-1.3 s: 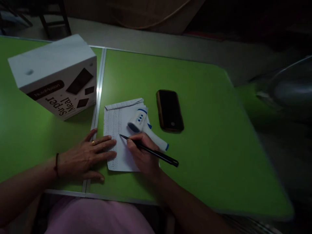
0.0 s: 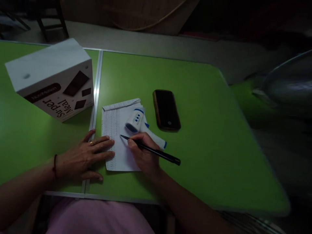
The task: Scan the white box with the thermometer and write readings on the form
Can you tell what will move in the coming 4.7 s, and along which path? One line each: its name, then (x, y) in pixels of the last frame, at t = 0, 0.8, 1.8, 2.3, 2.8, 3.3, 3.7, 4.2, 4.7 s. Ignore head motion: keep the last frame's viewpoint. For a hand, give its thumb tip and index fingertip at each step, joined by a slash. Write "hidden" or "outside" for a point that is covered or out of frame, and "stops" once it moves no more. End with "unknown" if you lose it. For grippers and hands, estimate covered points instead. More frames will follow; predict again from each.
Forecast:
white Super Meal box: (54, 81) (54, 81) (54, 81) (54, 81) (57, 86) (93, 125) (98, 128) stops
white and blue infrared thermometer: (144, 128) (144, 128) (144, 128) (144, 128) (144, 128) (140, 123) (145, 120) (123, 144) (118, 140)
black pen: (151, 150) (149, 149) (150, 150) (130, 153) (127, 150) (130, 157) stops
left hand: (105, 180)/(114, 156) (106, 181)/(114, 156) (105, 180)/(114, 156) (103, 174)/(106, 158) (62, 114)/(37, 90) (75, 137)/(73, 123) (82, 137)/(80, 122) stops
right hand: (130, 139)/(130, 142) (128, 139)/(129, 142) (129, 139)/(129, 142) (128, 143)/(117, 140) (124, 146)/(119, 144) (135, 131)/(140, 120) (142, 126)/(147, 119) (119, 149)/(113, 149) (111, 144)/(111, 154)

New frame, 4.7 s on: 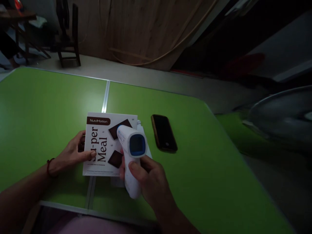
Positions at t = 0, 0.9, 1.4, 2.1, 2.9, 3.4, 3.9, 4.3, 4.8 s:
white Super Meal box: (110, 144) (110, 144) (110, 144) (109, 144) (105, 137) (80, 109) (80, 105) stops
white and blue infrared thermometer: (132, 157) (132, 156) (131, 158) (157, 185) (148, 148) (152, 150) stops
black pen: (136, 177) (136, 177) (136, 177) (136, 177) (136, 177) (131, 170) (165, 173) (153, 175) (151, 173)
left hand: (97, 154)/(94, 136) (99, 154)/(96, 145) (98, 154)/(96, 144) (97, 151)/(94, 142) (92, 146)/(90, 136) (81, 130)/(70, 114) (107, 171)/(107, 150) (114, 191)/(120, 167) (113, 190)/(119, 167)
right hand: (125, 160)/(123, 170) (124, 162)/(123, 167) (124, 164)/(124, 169) (153, 191)/(142, 186) (141, 152)/(148, 145) (133, 161)/(125, 151) (150, 159)/(140, 155) (131, 161)/(133, 160) (132, 160)/(132, 162)

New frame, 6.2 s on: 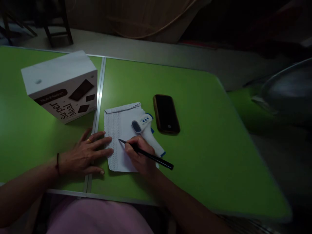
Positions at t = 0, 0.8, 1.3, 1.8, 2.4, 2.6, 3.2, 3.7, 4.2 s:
white Super Meal box: (62, 86) (62, 86) (62, 86) (62, 86) (62, 86) (62, 86) (62, 86) (66, 98) (100, 131)
white and blue infrared thermometer: (146, 133) (146, 133) (146, 133) (146, 133) (146, 133) (146, 133) (146, 133) (146, 133) (143, 128)
black pen: (146, 154) (147, 154) (149, 153) (148, 153) (150, 154) (137, 155) (125, 146) (128, 146) (128, 146)
left hand: (106, 173)/(113, 152) (106, 173)/(113, 152) (106, 173)/(113, 151) (106, 174)/(113, 152) (105, 172)/(113, 152) (106, 174)/(113, 152) (64, 115)/(28, 91) (70, 122)/(60, 112) (85, 141)/(86, 132)
right hand: (126, 144)/(127, 147) (128, 143)/(128, 146) (130, 142)/(130, 146) (130, 142)/(130, 145) (130, 142)/(131, 147) (131, 142)/(124, 138) (121, 146)/(122, 138) (131, 139)/(130, 133) (140, 136)/(148, 132)

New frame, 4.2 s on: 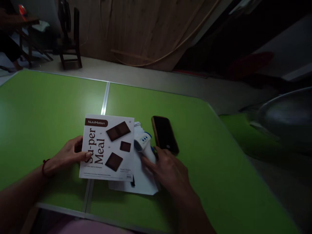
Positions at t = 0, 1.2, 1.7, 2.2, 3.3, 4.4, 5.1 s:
white Super Meal box: (107, 148) (109, 149) (109, 149) (109, 149) (109, 149) (108, 149) (79, 110)
white and blue infrared thermometer: (146, 147) (130, 162) (131, 162) (131, 161) (140, 164) (144, 147) (149, 154)
left hand: (93, 156)/(93, 147) (94, 160)/(95, 146) (94, 160)/(95, 147) (94, 160)/(96, 147) (93, 160)/(95, 147) (92, 158)/(92, 148) (75, 131)/(68, 117)
right hand: (143, 155)/(151, 151) (124, 169)/(116, 165) (126, 168)/(118, 165) (126, 167)/(119, 164) (138, 168)/(125, 162) (137, 152)/(146, 154) (126, 159)/(126, 153)

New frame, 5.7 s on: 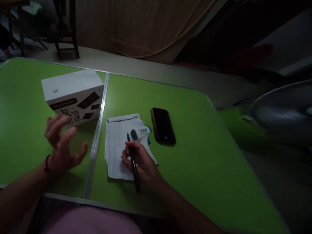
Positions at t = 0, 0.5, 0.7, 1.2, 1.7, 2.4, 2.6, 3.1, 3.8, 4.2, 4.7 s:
black pen: (134, 162) (153, 171) (149, 168) (145, 165) (145, 166) (146, 165) stops
left hand: (87, 139)/(78, 129) (105, 177)/(113, 159) stops
right hand: (126, 157)/(123, 145) (128, 156)/(128, 155) (127, 154)/(127, 156) (126, 152)/(126, 156) (126, 153)/(126, 157) (127, 153)/(127, 156) (127, 153)/(127, 156) (128, 152)/(128, 155) stops

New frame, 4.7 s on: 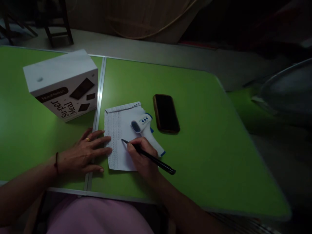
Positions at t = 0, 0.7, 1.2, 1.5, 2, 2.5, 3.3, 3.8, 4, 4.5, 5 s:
white Super Meal box: (64, 85) (64, 85) (64, 85) (64, 91) (98, 122) (103, 128) stops
white and blue infrared thermometer: (146, 133) (146, 133) (146, 133) (146, 133) (146, 133) (142, 127) (132, 132) (122, 138) (121, 138) stops
black pen: (149, 157) (128, 153) (125, 152) (127, 147) hidden hidden (123, 165) hidden hidden hidden hidden
left hand: (105, 171)/(112, 152) (105, 169)/(109, 152) (66, 115)/(37, 90) (69, 117)/(56, 106) (86, 138)/(85, 125) (88, 137)/(90, 128) (88, 141)/(91, 126) (87, 141)/(89, 130) (87, 141)/(89, 130) stops
right hand: (129, 143)/(129, 147) (133, 145)/(122, 137) (124, 148)/(122, 140) (128, 146)/(124, 142) (127, 145)/(122, 144) (131, 142)/(128, 137) unknown

